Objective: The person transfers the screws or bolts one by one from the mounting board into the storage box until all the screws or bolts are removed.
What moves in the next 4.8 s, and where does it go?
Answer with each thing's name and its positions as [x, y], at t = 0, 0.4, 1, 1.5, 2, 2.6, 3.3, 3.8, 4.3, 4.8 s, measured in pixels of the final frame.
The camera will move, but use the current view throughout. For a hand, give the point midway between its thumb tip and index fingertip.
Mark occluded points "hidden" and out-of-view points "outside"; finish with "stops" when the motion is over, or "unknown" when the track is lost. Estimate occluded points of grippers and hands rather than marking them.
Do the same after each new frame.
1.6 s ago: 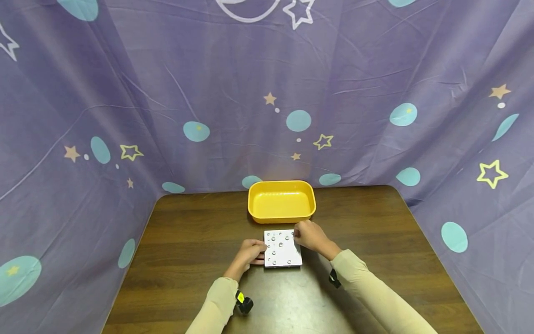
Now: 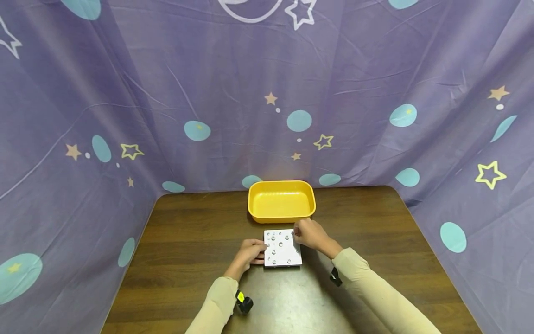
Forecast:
small metal screw: [296, 236] [296, 234] [297, 231] [298, 212] [298, 203] [296, 202] [295, 201] [294, 200] [293, 203] [293, 205]
right hand: [291, 237] [289, 235] [292, 227] [294, 209] [293, 200] [291, 199] stops

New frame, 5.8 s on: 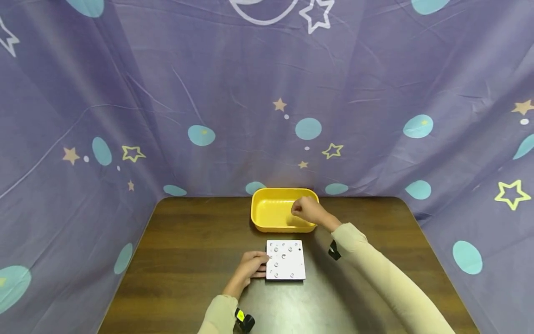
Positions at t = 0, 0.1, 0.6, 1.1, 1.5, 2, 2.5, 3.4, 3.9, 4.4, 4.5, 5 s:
right hand: [287, 213] [288, 218] [290, 241] [290, 246] [292, 246] [293, 246] [292, 246] [291, 244] stops

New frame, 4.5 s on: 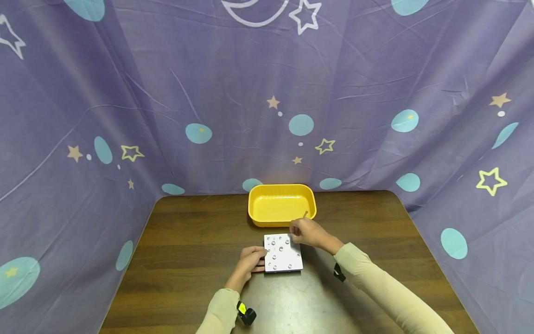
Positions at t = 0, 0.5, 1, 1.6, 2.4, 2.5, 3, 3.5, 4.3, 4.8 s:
small metal screw: [292, 236] [292, 235] [295, 228] [297, 209] [296, 204] [296, 204] [295, 207] [297, 208] hidden hidden
right hand: [287, 236] [288, 234] [290, 226] [293, 207] [291, 202] [291, 203] [293, 205] [294, 207] [292, 206] [287, 211]

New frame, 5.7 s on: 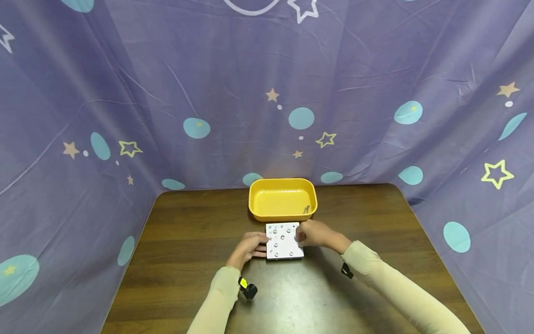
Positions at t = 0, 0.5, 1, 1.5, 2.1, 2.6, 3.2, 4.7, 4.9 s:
small metal screw: [299, 241] [299, 241] [298, 241] [298, 240] [297, 240] [298, 240] [298, 239] [297, 197] [295, 194]
right hand: [293, 244] [294, 245] [293, 245] [294, 245] [294, 245] [293, 244] [293, 241] [293, 196] [292, 193]

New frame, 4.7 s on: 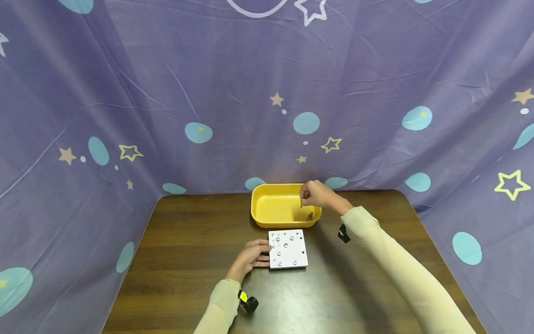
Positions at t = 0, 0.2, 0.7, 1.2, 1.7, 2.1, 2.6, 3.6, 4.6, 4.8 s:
small metal screw: [301, 204] [299, 201] [299, 200] [298, 206] [297, 206] [294, 204] [292, 206] hidden [290, 211] [290, 211]
right hand: [297, 202] [296, 199] [294, 199] [295, 206] [296, 205] [293, 206] [290, 209] [293, 205] [272, 244] [269, 253]

